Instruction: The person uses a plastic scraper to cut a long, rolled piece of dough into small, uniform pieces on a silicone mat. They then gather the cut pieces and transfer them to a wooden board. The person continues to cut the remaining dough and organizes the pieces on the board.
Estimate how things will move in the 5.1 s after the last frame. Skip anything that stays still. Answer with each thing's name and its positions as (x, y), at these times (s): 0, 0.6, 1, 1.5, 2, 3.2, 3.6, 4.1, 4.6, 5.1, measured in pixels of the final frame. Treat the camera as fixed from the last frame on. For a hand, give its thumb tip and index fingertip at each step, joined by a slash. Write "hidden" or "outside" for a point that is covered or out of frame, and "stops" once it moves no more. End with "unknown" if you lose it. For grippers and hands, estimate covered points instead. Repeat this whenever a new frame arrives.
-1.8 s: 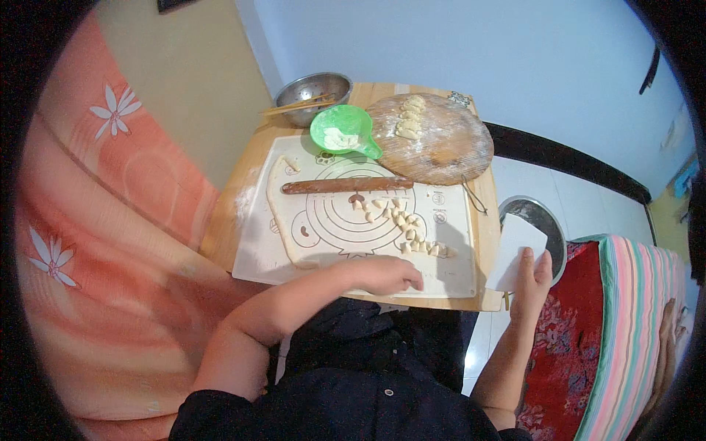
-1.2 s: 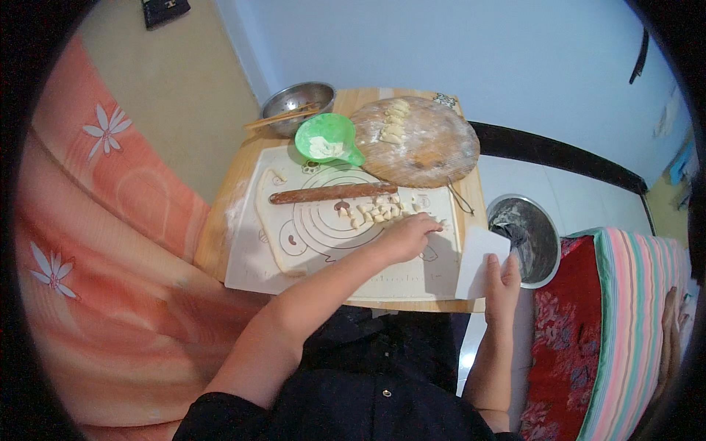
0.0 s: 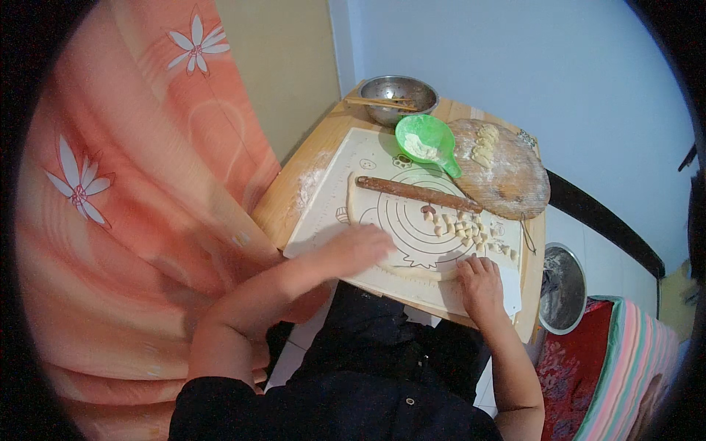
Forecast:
white plastic dough scraper: (503, 287) (503, 287) (503, 287) (503, 287) (503, 287) (497, 288) (498, 287) (507, 284) (500, 274) (487, 275)
long dough rope: (364, 245) (373, 240) (376, 246) (378, 249) (378, 248) (384, 252) (385, 253) (384, 251) stops
left hand: (383, 254)/(387, 250) (416, 259)/(419, 226) (411, 276)/(416, 243) (428, 280)/(436, 245) (417, 286)/(424, 251) (466, 292)/(471, 263) (471, 319)/(479, 281) (459, 292)/(466, 271) (463, 284)/(467, 272) (463, 282)/(465, 275)
right hand: (460, 278)/(457, 266) (429, 268)/(445, 242) (429, 282)/(448, 252) (432, 281)/(450, 248) (435, 297)/(458, 266) (484, 301)/(521, 278) (488, 302)/(525, 273) (504, 291)/(516, 288) (499, 276)/(507, 277) (489, 276)/(498, 279)

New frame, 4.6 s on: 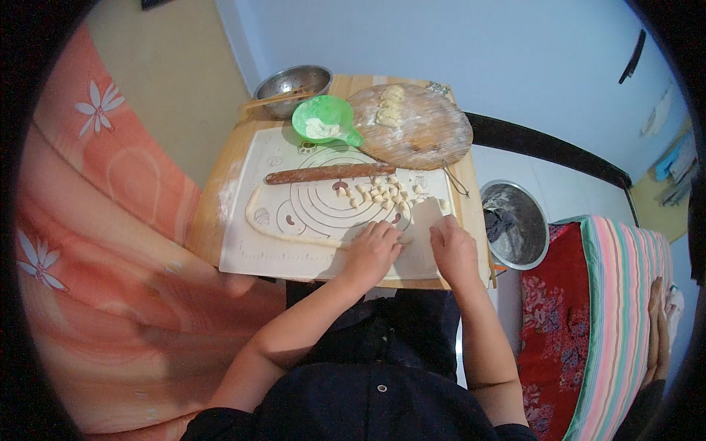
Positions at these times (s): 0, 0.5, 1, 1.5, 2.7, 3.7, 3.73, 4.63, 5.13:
white plastic dough scraper: (429, 228) (416, 233) (421, 226) (404, 227) (398, 226) (387, 233) (387, 233) (374, 222) (375, 229)
long dough rope: (302, 239) (300, 239) (297, 238) (293, 239) (287, 236) (285, 236) stops
left hand: (398, 248)/(398, 235) (397, 246)/(397, 239) (391, 242)/(392, 231) (391, 240)/(391, 232) (377, 242)/(376, 232) (370, 249)/(371, 241) (370, 249)/(370, 241) (367, 239)/(362, 232) (361, 250)/(358, 242)
right hand: (431, 230)/(441, 229) (422, 234)/(433, 234) (425, 227)/(437, 228) (409, 227)/(419, 227) (405, 226)/(416, 227) (395, 231)/(406, 231) (394, 231)/(405, 231) (382, 219)/(393, 220) (383, 229)/(395, 230)

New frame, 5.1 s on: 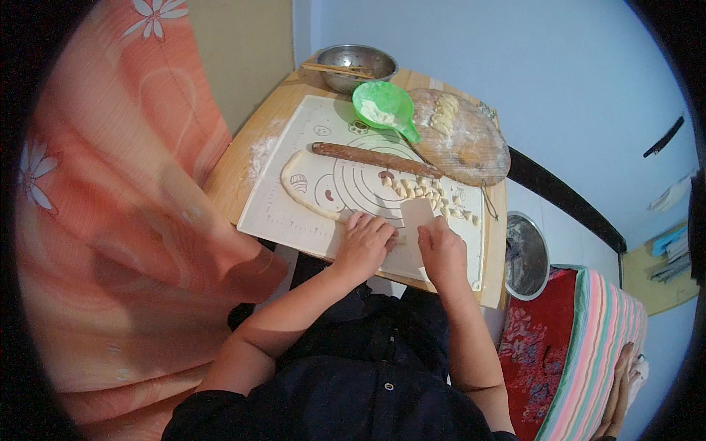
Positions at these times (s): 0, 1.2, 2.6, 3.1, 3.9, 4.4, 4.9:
white plastic dough scraper: (418, 227) (400, 210) (416, 220) (402, 215) (399, 217) (395, 216) (400, 210)
long dough rope: (313, 207) (309, 206) (327, 217) (324, 216) (325, 213) (322, 209) (319, 206)
left hand: (391, 244)/(391, 235) (377, 232)/(379, 222) (384, 238)/(387, 232) (381, 238)/(383, 229) (377, 246)/(378, 235) (377, 232)/(375, 226) (367, 239)/(368, 228)
right hand: (421, 229)/(432, 233) (403, 207)/(414, 210) (420, 221)/(431, 224) (406, 213)/(417, 216) (401, 215)/(412, 218) (398, 215)/(409, 217) (403, 210)/(414, 212)

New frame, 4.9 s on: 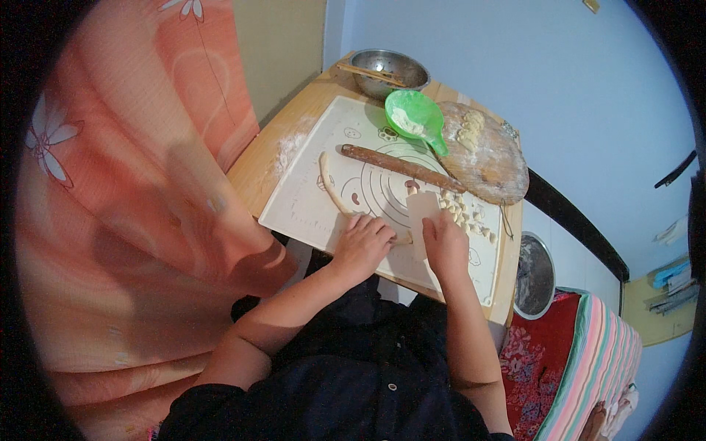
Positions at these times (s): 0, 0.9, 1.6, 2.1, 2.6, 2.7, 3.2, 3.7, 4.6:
white plastic dough scraper: (424, 220) (414, 209) (459, 227) (466, 237) (461, 241) (447, 242) (433, 238) (427, 244) (415, 225)
long dough rope: (343, 208) (341, 205) (345, 214) (344, 216) (340, 205) (340, 208) (351, 219) (354, 222) (347, 215)
left hand: (388, 246)/(390, 235) (386, 244)/(386, 234) (407, 241)/(409, 233) (408, 232)/(410, 230) (388, 217)/(387, 209) (381, 235)/(382, 225) (395, 252)/(400, 238) (397, 257)/(401, 248) (392, 243)/(391, 233)
right hand: (426, 221)/(436, 224) (419, 207)/(429, 209) (461, 226)/(471, 235) (469, 235)/(478, 243) (462, 240)/(471, 250) (450, 242)/(460, 250) (436, 239)/(447, 245) (430, 245)/(441, 250) (417, 227)/(429, 230)

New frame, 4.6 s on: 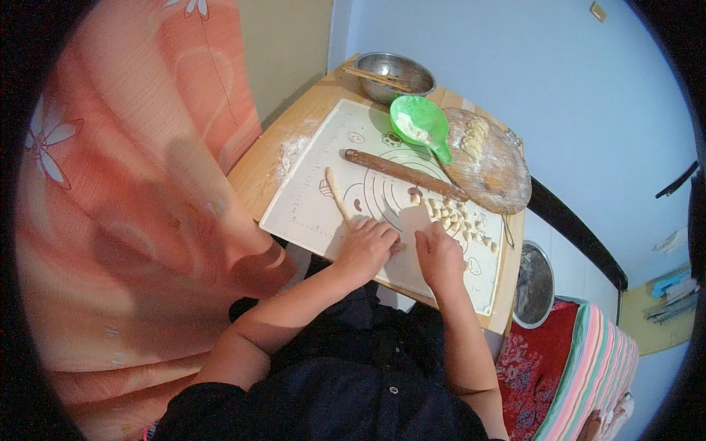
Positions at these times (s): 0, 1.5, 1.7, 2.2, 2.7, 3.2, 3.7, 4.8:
white plastic dough scraper: (416, 233) (402, 229) (409, 215) (398, 222) (406, 214) (398, 215) (404, 217) (389, 216)
long dough rope: (347, 220) (333, 224) (331, 222) (328, 221) (325, 217) (328, 216) (330, 218) (329, 209)
left hand: (392, 249)/(391, 240) (382, 252)/(386, 241) (381, 250)/(382, 238) (378, 240)/(376, 232) (368, 245)/(371, 234) (373, 245)/(374, 234) (376, 247)/(376, 236) (370, 237)/(370, 227)
right hand: (418, 234)/(430, 237) (405, 228)/(416, 230) (412, 214)/(422, 217) (401, 221)/(412, 223) (408, 211)/(418, 214) (400, 211)/(411, 210) (408, 215)/(420, 216) (392, 213)/(404, 214)

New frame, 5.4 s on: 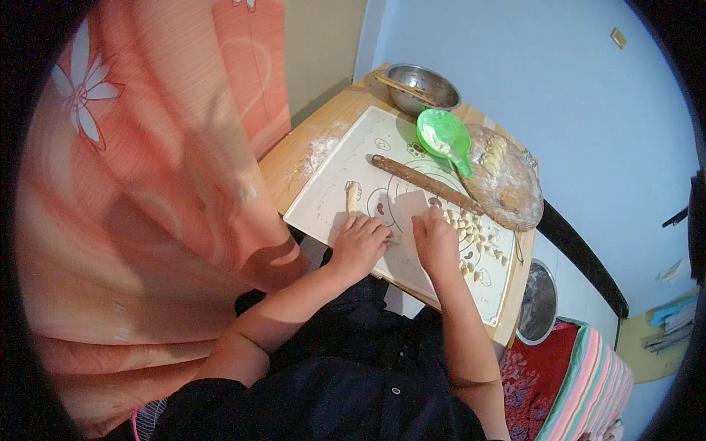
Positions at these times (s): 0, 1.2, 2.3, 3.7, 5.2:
white plastic dough scraper: (413, 220) (397, 213) (394, 215) (393, 199) (375, 193)
long dough rope: (352, 209) (353, 212) (333, 222) (339, 221) (356, 225)
left hand: (385, 246)/(386, 235) (365, 221)/(366, 211) (375, 241)/(377, 230) (363, 236)/(362, 227) (355, 227)/(352, 218)
right hand: (416, 218)/(427, 221) (399, 214)/(410, 214) (398, 216)/(409, 218) (397, 197)/(409, 200) (377, 191)/(387, 191)

